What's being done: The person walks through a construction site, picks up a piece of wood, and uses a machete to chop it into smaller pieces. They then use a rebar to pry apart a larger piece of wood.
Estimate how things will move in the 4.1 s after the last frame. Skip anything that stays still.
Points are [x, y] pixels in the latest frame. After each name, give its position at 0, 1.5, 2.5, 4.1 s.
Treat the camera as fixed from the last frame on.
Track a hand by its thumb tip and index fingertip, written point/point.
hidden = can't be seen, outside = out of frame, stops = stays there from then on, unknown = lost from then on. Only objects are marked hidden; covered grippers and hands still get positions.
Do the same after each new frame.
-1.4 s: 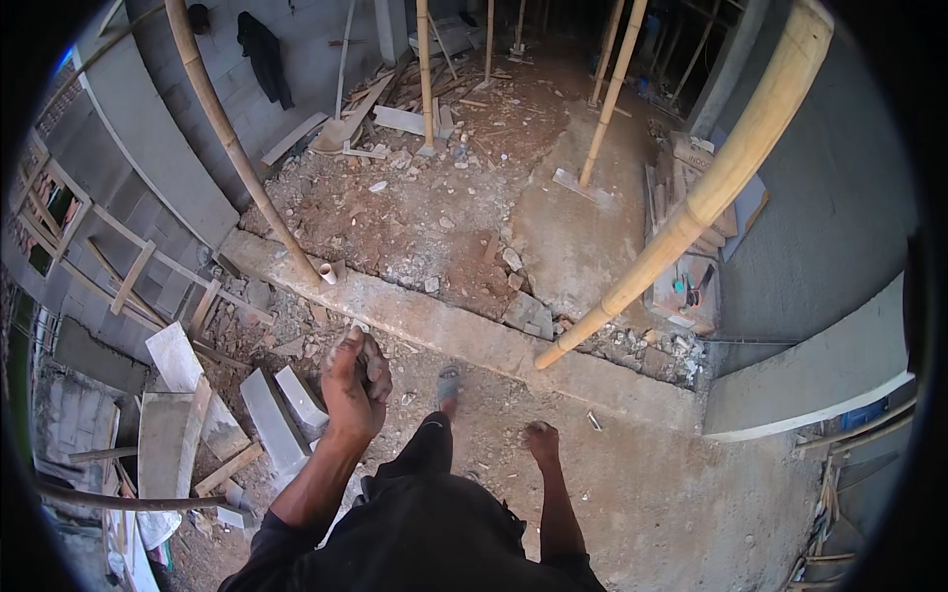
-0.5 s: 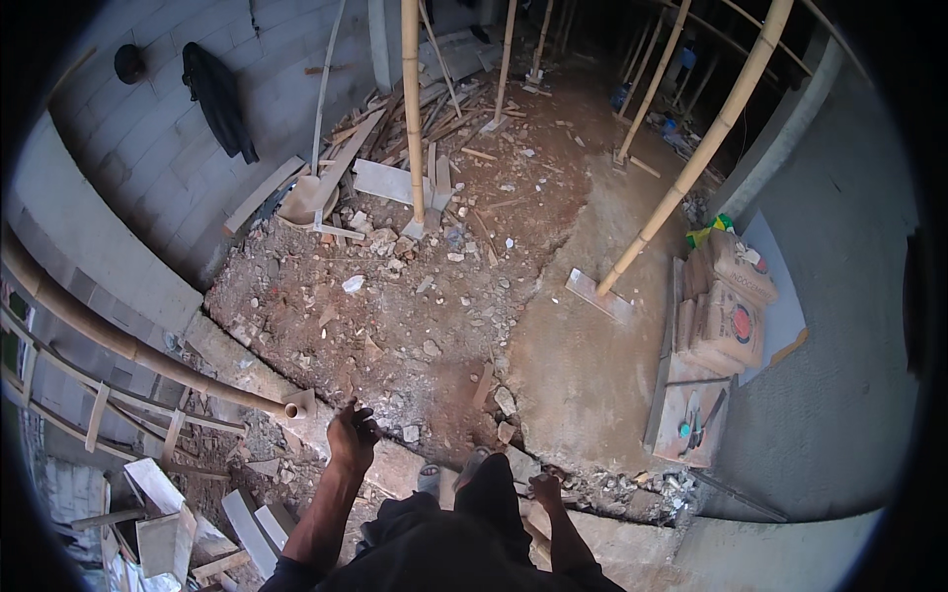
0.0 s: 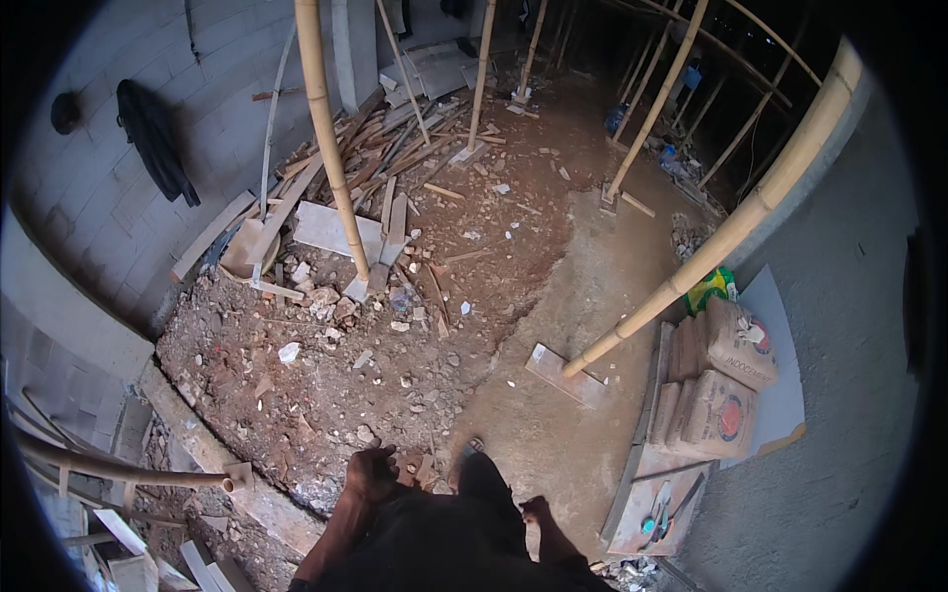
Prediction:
left hand: [379, 449]/[381, 440] [527, 136]/[523, 138] [514, 82]/[515, 83] [481, 71]/[479, 71]
right hand: [515, 505]/[519, 510] [578, 183]/[579, 185] [568, 132]/[572, 135] [467, 72]/[469, 75]

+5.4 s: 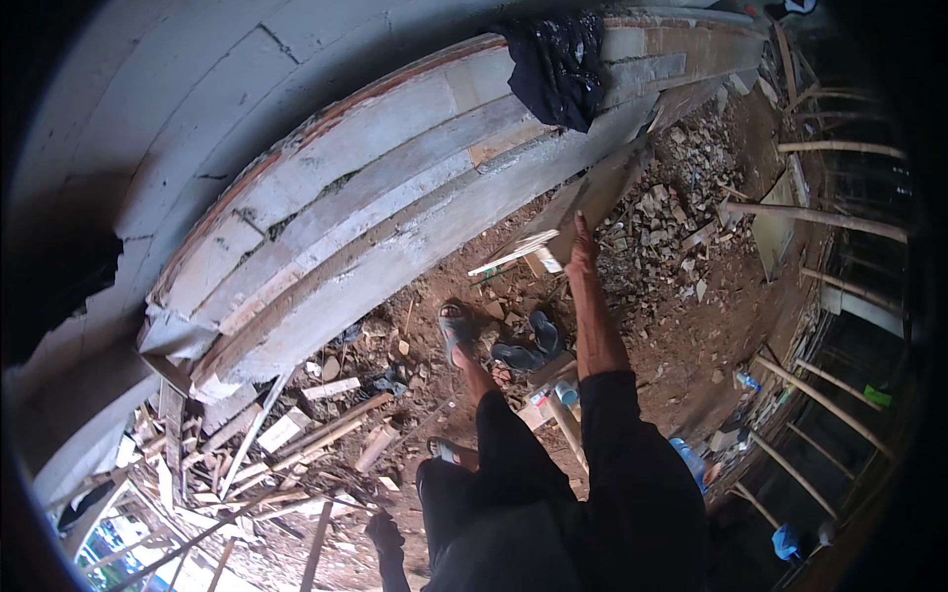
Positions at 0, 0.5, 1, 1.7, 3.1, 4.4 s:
plywood panel with wooden batten: [575, 212] [525, 297] [399, 453] [401, 482] [388, 479] [362, 501]
left hand: [386, 511]/[387, 515] [389, 529]/[398, 537] outside [372, 523]/[393, 511] [345, 537]/[364, 532] outside
right hand: [586, 217]/[575, 227] [599, 360]/[579, 356] [423, 514]/[408, 512] [394, 575]/[391, 554] [378, 507]/[401, 499] [353, 554]/[359, 557]

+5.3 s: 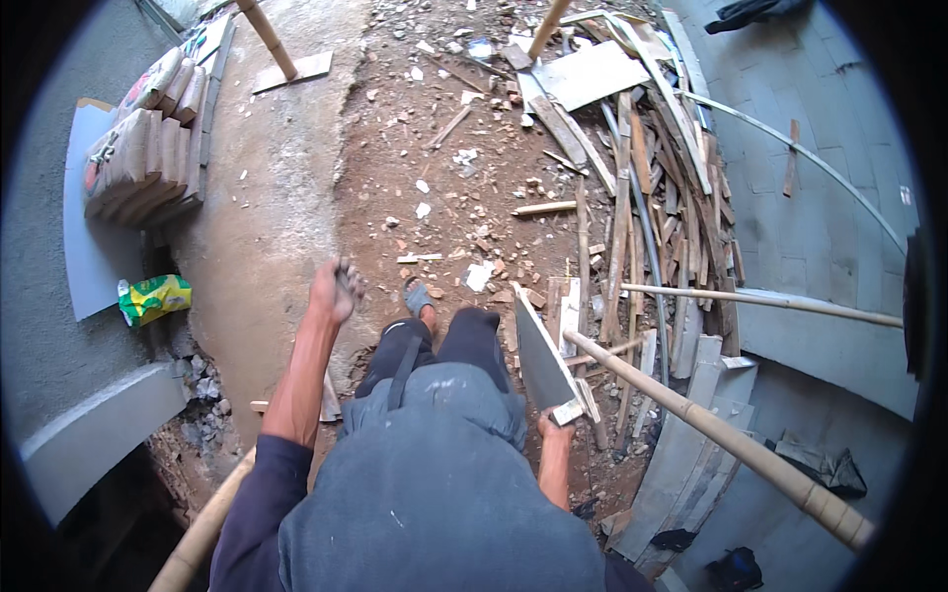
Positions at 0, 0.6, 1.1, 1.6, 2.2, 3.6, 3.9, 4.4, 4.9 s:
plywood panel with wooden batten: [545, 360] [503, 175] outside outside outside hidden hidden hidden hidden
left hand: [338, 257]/[345, 267] [284, 109]/[287, 113] [280, 95]/[282, 95] outside outside unknown
right hand: [577, 408]/[575, 403] [548, 217]/[544, 205] outside outside outside unknown

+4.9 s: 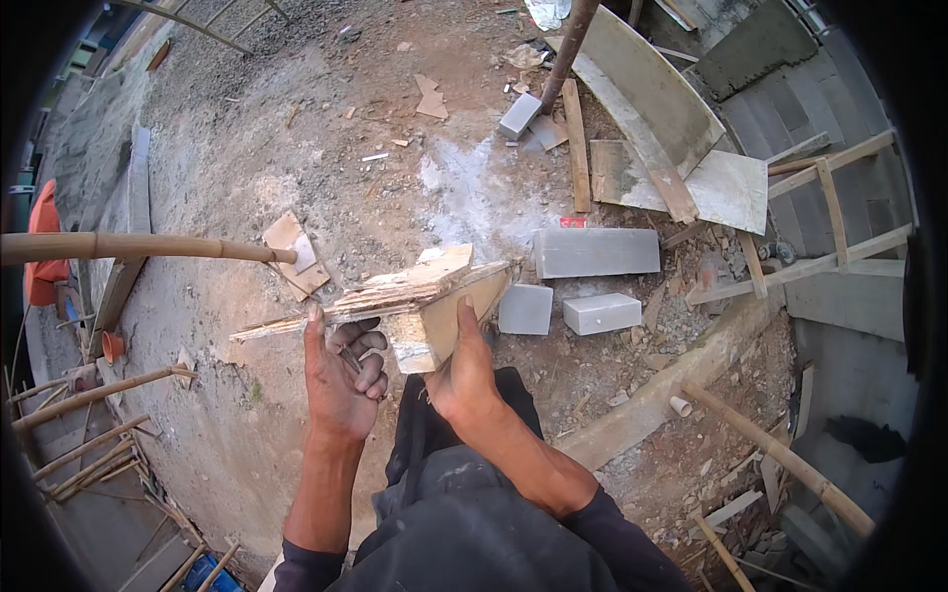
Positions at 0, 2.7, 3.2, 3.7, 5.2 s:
plywood panel with wooden batten: [407, 300] hidden hidden outside outside
hatchet with wooden handle: hidden [564, 80] [574, 99] [553, 85] outside
right hand: [467, 300]/[442, 292] [556, 79]/[567, 88] [562, 95]/[566, 105] [539, 84]/[551, 91] outside

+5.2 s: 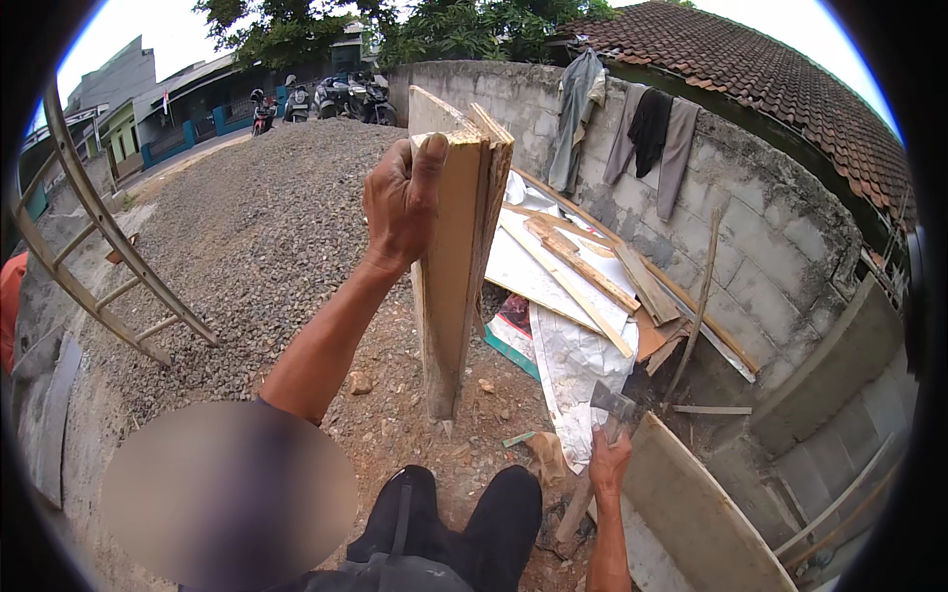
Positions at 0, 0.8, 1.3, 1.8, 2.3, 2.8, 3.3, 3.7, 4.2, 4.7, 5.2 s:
plywood panel with wooden batten: [452, 244] [469, 249] [474, 254] [475, 262] [484, 269] [480, 264] [477, 261] [477, 263] [478, 271] [478, 270] [469, 151]
hatchet with wooden handle: [600, 448] [578, 251] [567, 226] [592, 213] [591, 276] [574, 251] [665, 242] [574, 250] [573, 244] [604, 242] [639, 291]
left hand: [437, 140]/[426, 174] [466, 136]/[454, 167] [478, 134]/[463, 168] [482, 143]/[461, 171] [488, 145]/[476, 165] [488, 145]/[473, 167] [478, 143]/[455, 173] [489, 146]/[463, 181] [510, 149]/[474, 177] [501, 167]/[476, 174] [530, 214]/[495, 200]
right hand: [599, 427]/[602, 431] [556, 261]/[564, 261] [551, 213]/[560, 217] [572, 217]/[595, 204] [564, 282]/[580, 270] [554, 247]/[577, 245] [643, 240]/[643, 231] [547, 242]/[570, 238] [546, 329]/[570, 312] [583, 313]/[604, 292] [623, 376]/[627, 361]

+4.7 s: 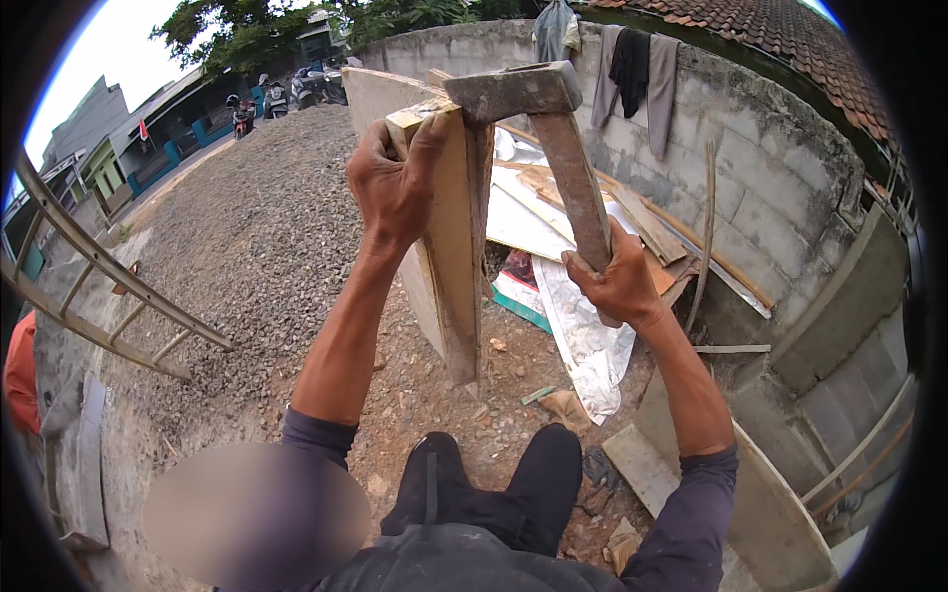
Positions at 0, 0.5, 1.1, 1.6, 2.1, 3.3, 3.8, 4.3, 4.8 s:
plywood panel with wooden batten: [440, 229] [411, 113] [407, 146] [401, 153] [418, 152] [462, 146] [411, 135] [438, 213] hidden
hatchet with wooden handle: [573, 181] [615, 227] [612, 189] [595, 156] [637, 205] [591, 276] [757, 293] outside hidden
left hand: [441, 122]/[423, 134] [481, 162]/[446, 156] [470, 220]/[436, 196] [472, 222]/[442, 197] [498, 227]/[466, 200] [525, 212]/[490, 195] [440, 198]/[419, 186] [449, 227]/[435, 224] unknown
right hand: [561, 258]/[582, 233] [602, 321]/[611, 304] [641, 247]/[658, 269] [644, 187]/[673, 218] [688, 260]/[701, 263] [584, 352]/[611, 347] [764, 420]/[772, 401] outside unknown

